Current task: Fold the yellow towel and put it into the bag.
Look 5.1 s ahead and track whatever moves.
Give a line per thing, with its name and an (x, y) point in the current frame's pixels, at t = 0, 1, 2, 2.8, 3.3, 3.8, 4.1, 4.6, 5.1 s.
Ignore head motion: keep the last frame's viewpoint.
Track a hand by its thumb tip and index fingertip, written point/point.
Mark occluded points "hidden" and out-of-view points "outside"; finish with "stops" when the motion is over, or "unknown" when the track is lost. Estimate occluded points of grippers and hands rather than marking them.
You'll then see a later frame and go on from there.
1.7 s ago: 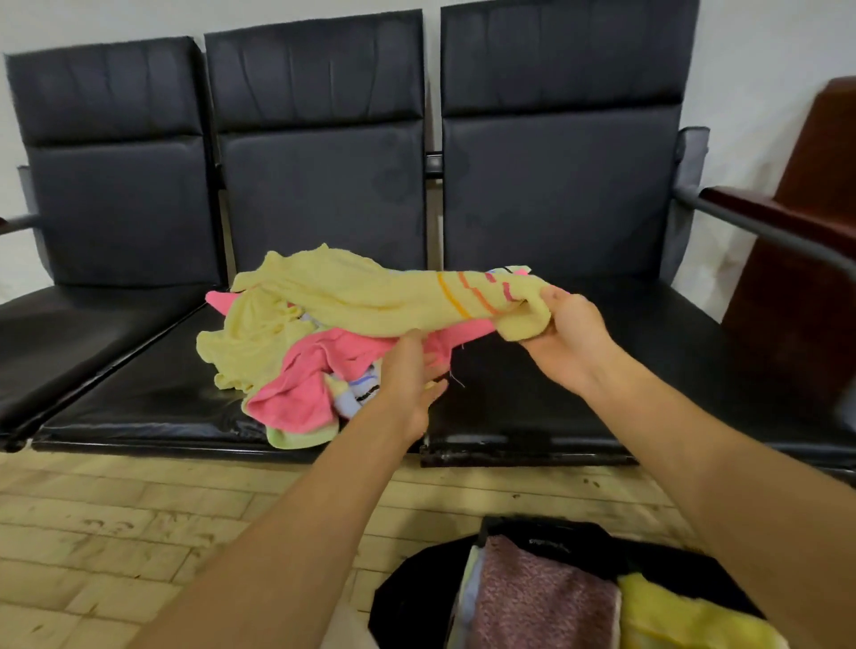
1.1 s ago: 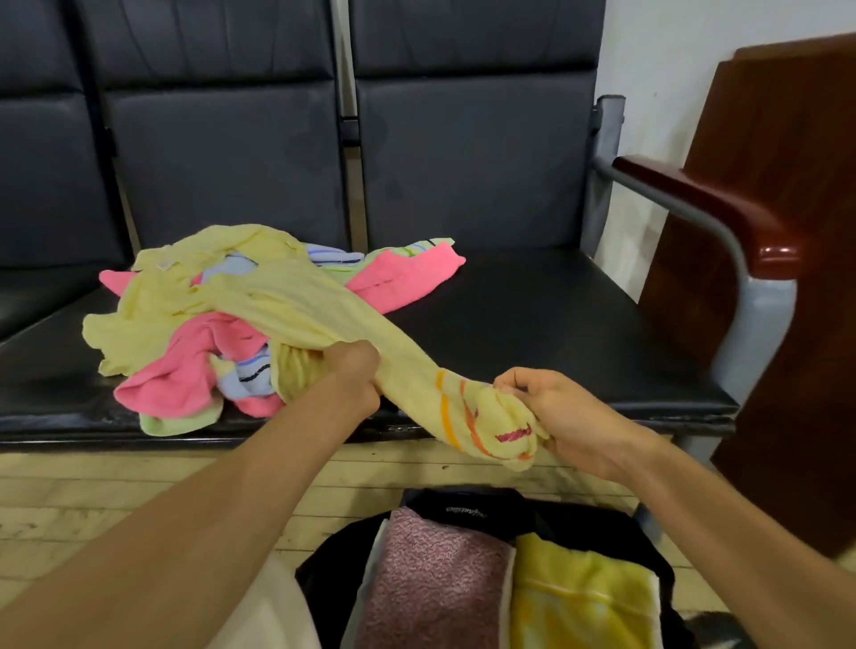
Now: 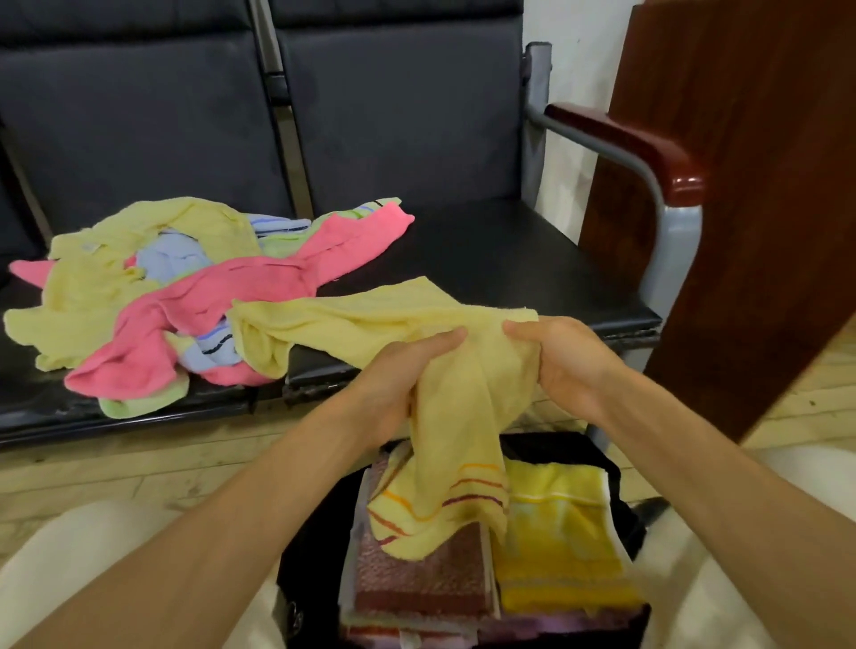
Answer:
yellow towel with red and orange stripes: (455, 361) (451, 406) (455, 452) (433, 396) (469, 425) (464, 423) (460, 408) (443, 332) (448, 371)
left hand: (469, 335)/(466, 340) (431, 366)/(417, 352) (359, 336)/(367, 354) (270, 288)/(297, 284) (285, 292)/(297, 309) (273, 289)/(278, 309) (280, 258)/(284, 258) (235, 174)/(251, 176) (276, 218)/(262, 211)
right hand: (498, 324)/(484, 325) (480, 394)/(458, 356) (534, 346)/(541, 353) (571, 259)/(534, 250) (593, 301)/(596, 315) (582, 295)/(576, 277) (601, 260)/(593, 253) (642, 170)/(624, 162) (610, 233)/(608, 201)

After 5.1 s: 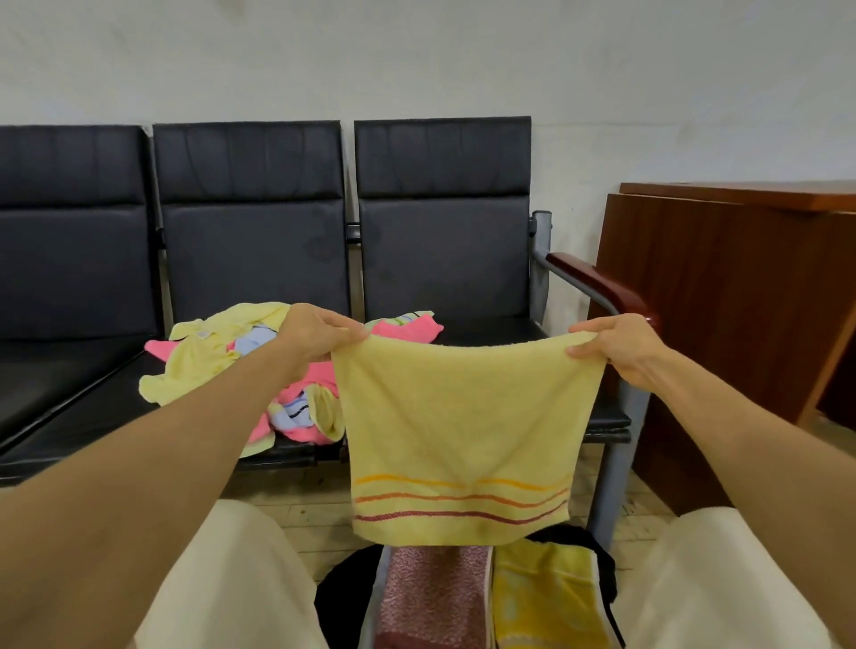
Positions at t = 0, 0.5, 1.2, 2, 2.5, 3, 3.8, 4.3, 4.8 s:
yellow towel with red and orange stripes: (463, 435) (466, 400) (455, 362) (454, 402) (457, 400) (453, 406) (458, 407) (487, 410) (497, 408)
left hand: (370, 334)/(363, 330) (361, 296)/(354, 299) (355, 280)/(361, 283) (389, 395)/(393, 391) (370, 387)/(373, 390) (368, 408)/(364, 415) (388, 392)/(380, 390) (460, 355)/(460, 357) (532, 381)/(535, 401)
right hand: (567, 354)/(568, 334) (585, 317)/(594, 315) (540, 282)/(536, 285) (525, 390)/(514, 390) (541, 371)/(531, 364) (540, 400)/(543, 413) (522, 398)/(536, 391) (533, 396)/(533, 400) (536, 382)/(529, 394)

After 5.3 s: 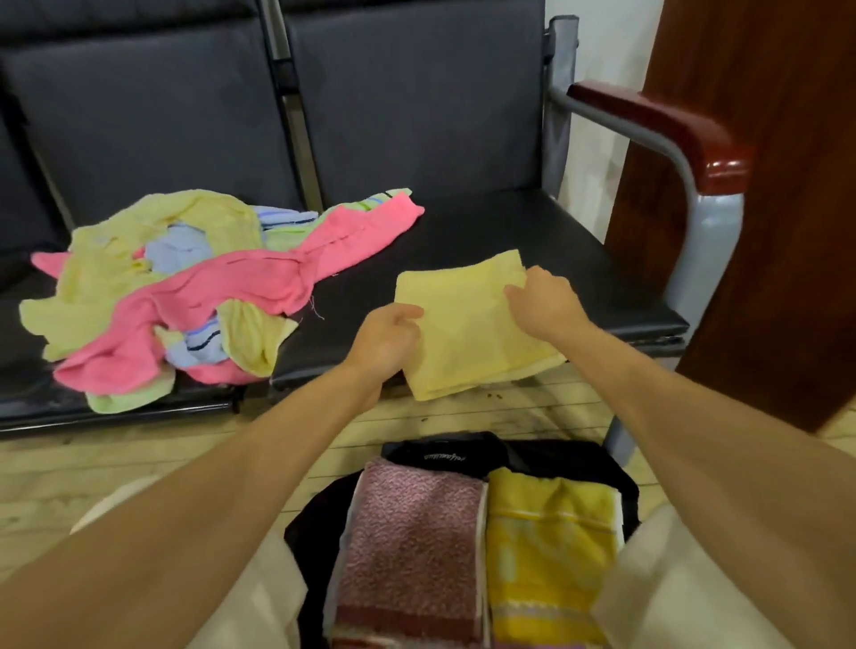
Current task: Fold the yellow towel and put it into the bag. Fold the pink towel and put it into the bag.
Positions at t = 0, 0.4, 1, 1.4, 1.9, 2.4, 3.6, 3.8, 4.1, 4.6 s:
yellow towel with red and orange stripes: (468, 325) (431, 318) (474, 412) (556, 504) (553, 551) (560, 568) hidden hidden hidden hidden
pink towel with white label: (234, 281) (234, 281) (234, 281) (234, 281) (234, 281) (234, 281) (253, 277) (252, 277) (247, 278) (243, 294)
left hand: (409, 324)/(425, 307) (384, 338)/(407, 319) (441, 411)/(439, 399) (509, 474)/(509, 471) (518, 537)/(483, 500) (494, 515)/(503, 523) (144, 340)/(113, 324) (130, 344)/(110, 359) (76, 319)/(85, 318) (73, 271)/(85, 278)
right hand: (510, 284)/(525, 284) (438, 251)/(442, 249) (514, 334)/(507, 362) (602, 478)/(596, 469) (605, 541)/(612, 530) (581, 508)/(584, 470) (227, 334)/(216, 319) (224, 338)/(219, 317) (218, 342)/(213, 325) (249, 266)/(225, 294)

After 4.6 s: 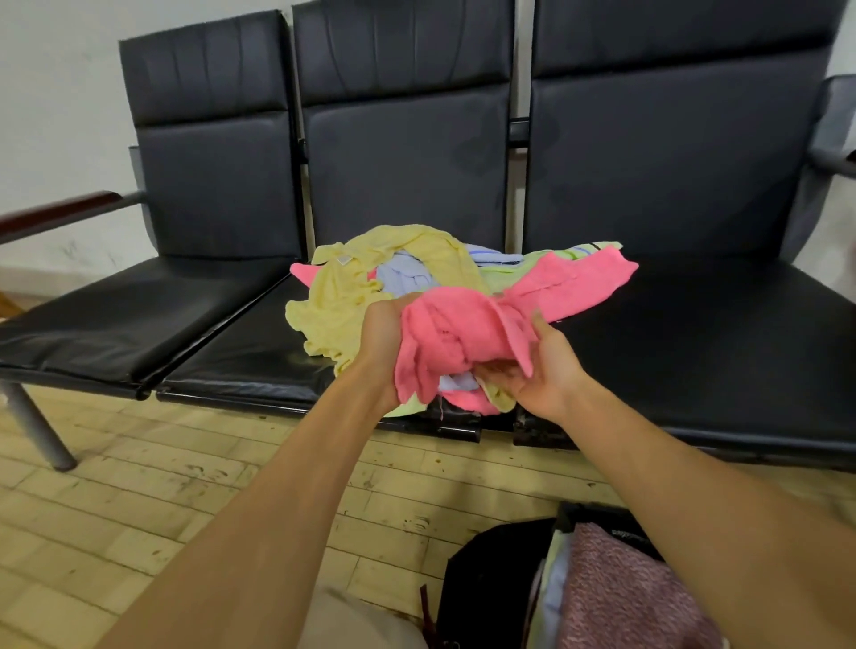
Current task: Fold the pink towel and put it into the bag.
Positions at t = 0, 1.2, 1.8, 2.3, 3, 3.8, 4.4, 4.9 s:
pink towel with white label: (475, 328) (609, 415) (646, 435) (711, 472) (723, 488) (701, 459) (701, 371) (722, 387)
left hand: (422, 298)/(439, 307) (548, 388)/(533, 392) (633, 372)/(655, 382) (763, 457)/(793, 468) (699, 349)/(730, 348) (621, 317)/(639, 311) (612, 143)/(607, 140) (626, 181)/(613, 167)
right hand: (525, 309)/(490, 330) (761, 430)/(754, 419) (783, 444)/(755, 429) outside/(834, 486) outside outside outside outside

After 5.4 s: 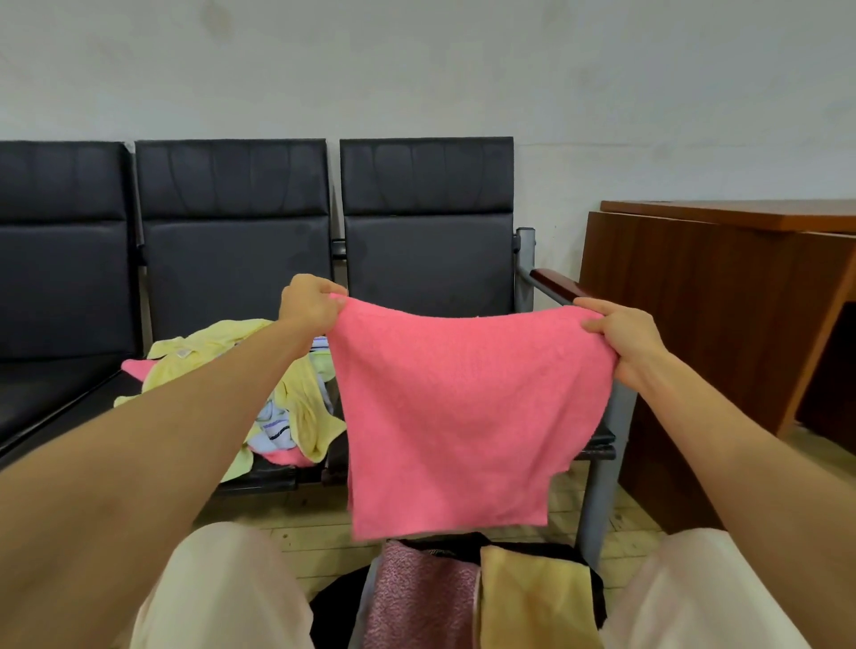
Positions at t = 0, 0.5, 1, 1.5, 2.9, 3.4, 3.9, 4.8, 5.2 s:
pink towel with white label: (463, 418) (474, 412) (459, 421) (469, 401) (451, 429) (444, 421) (443, 413) (444, 420) (445, 424)
left hand: (334, 300)/(344, 292) (348, 289)/(350, 283) (352, 293)/(354, 287) (346, 284)/(347, 278) (360, 388)/(363, 382) (367, 423)/(383, 406) (344, 379)/(351, 375) (365, 427)/(349, 425) (369, 426)/(356, 430)
right hand: (582, 327)/(572, 302) (596, 319)/(593, 301) (593, 315)/(602, 300) (597, 301)/(605, 294) (527, 388)/(530, 390) (503, 404)/(499, 413) (530, 361)/(519, 359) (532, 421)/(534, 410) (516, 417)/(540, 431)

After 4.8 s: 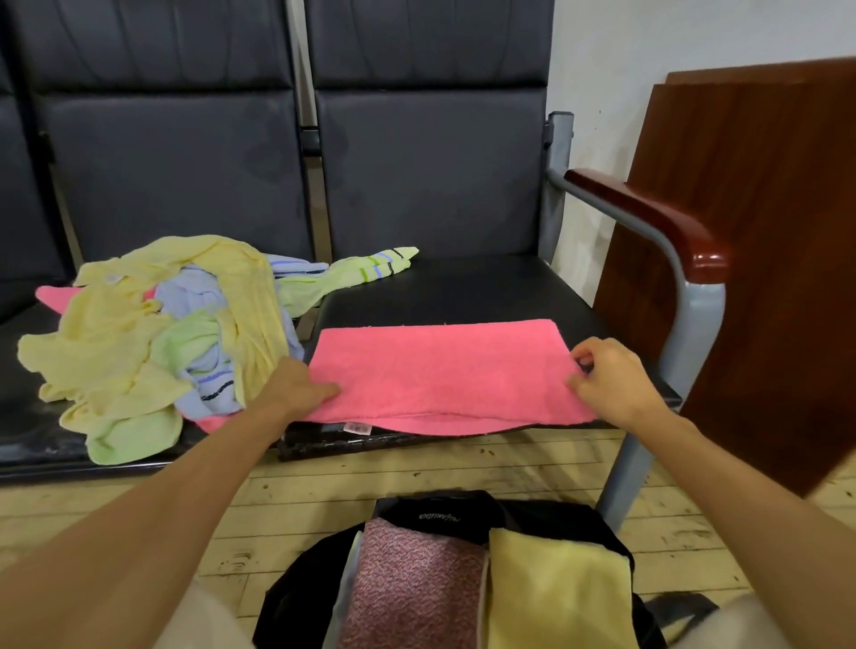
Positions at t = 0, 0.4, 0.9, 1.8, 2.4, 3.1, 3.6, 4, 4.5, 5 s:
pink towel with white label: (448, 375) (448, 377) (431, 381) (506, 377) (496, 388) (461, 449) (449, 593) (414, 613) (417, 624) (398, 648)
left hand: (339, 382)/(317, 381) (345, 381)/(328, 385) (323, 339)/(323, 352) (532, 322)/(532, 348) (433, 384)/(451, 371) (433, 436)/(467, 455) (414, 546)/(407, 546) (369, 569)/(361, 572) (372, 568)/(359, 542) (312, 437)/(326, 441)
right hand: (569, 377)/(571, 362) (545, 369)/(578, 389) (530, 370)/(547, 375) (552, 341)/(533, 362) (521, 358)/(520, 352) (491, 376)/(483, 387) (491, 546)/(488, 514) (464, 587)/(469, 558) (490, 603)/(482, 613) (380, 444)/(377, 435)

